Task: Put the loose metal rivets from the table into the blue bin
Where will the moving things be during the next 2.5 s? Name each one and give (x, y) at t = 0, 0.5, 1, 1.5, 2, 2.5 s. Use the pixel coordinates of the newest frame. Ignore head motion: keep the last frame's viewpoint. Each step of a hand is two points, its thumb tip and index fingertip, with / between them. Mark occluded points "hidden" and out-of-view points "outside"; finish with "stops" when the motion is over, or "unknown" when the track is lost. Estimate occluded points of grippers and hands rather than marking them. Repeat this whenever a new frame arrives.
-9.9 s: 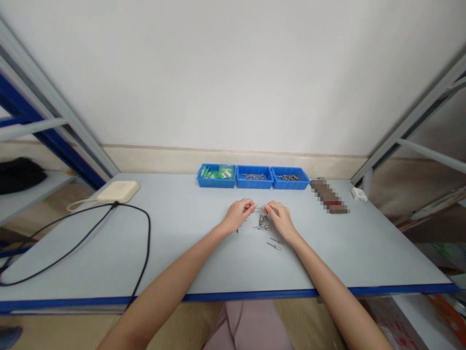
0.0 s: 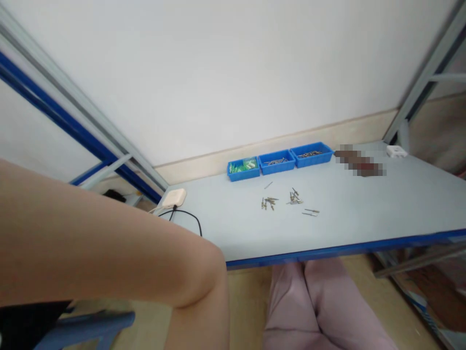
metal rivet: hidden hidden (307, 180) (287, 181) (277, 181) (279, 179)

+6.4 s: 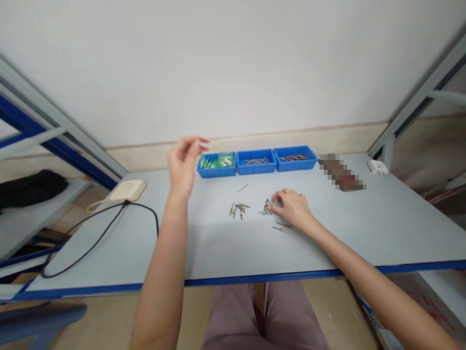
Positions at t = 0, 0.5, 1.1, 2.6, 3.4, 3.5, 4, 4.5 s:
metal rivet: (269, 204) (255, 184) (256, 188) (256, 188) (256, 187) (261, 183) (280, 168) (311, 179)
left hand: (208, 150)/(211, 152) (248, 185)/(250, 186) (254, 188)/(254, 198) (255, 186)/(251, 196) (253, 185)/(250, 197) (246, 179)/(246, 195) (218, 172)/(224, 186) (222, 174)/(227, 187)
right hand: (270, 203)/(275, 200) (262, 185)/(261, 187) (261, 187)/(259, 191) (260, 186)/(261, 194) (261, 186)/(262, 194) (267, 178)/(268, 188) (284, 164)/(288, 166) (312, 179)/(318, 176)

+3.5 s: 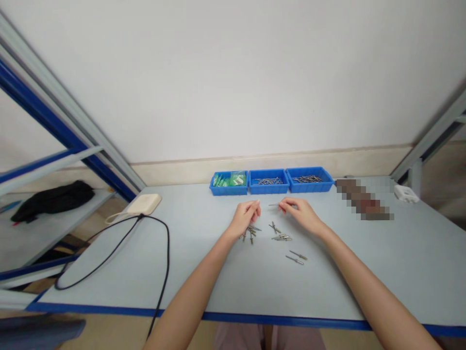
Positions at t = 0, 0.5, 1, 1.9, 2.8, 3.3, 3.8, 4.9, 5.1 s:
metal rivet: (275, 205) (295, 190) (328, 202) (313, 175) hidden hidden hidden hidden hidden
metal rivet: hidden hidden hidden hidden (261, 217) (265, 217) (268, 217) (268, 228) (260, 234)
left hand: (259, 201)/(258, 216) (232, 191)/(237, 206) (235, 193)/(239, 206) (242, 200)/(243, 213) (257, 212)/(259, 214) (260, 206)/(259, 213) (260, 205)/(258, 216) (260, 205)/(259, 210) (258, 203)/(253, 216)
right hand: (281, 200)/(282, 211) (299, 187)/(303, 188) (330, 203)/(336, 199) (312, 175)/(311, 175) (264, 210)/(261, 212) (265, 208)/(265, 215) (266, 205)/(267, 216) stops

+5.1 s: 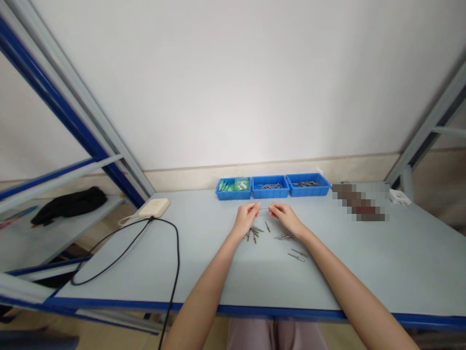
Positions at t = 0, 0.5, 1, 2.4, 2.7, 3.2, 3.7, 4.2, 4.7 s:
metal rivet: (265, 207) (265, 207) (313, 175) hidden hidden hidden hidden hidden hidden
left hand: (261, 204)/(257, 216) (260, 203)/(257, 217) (241, 194)/(245, 208) (265, 208)/(262, 218) (267, 207)/(262, 219) (265, 205)/(261, 217) stops
right hand: (269, 206)/(272, 216) (270, 207)/(273, 216) (311, 176)/(316, 181) (271, 209)/(270, 213) (272, 207)/(273, 217) stops

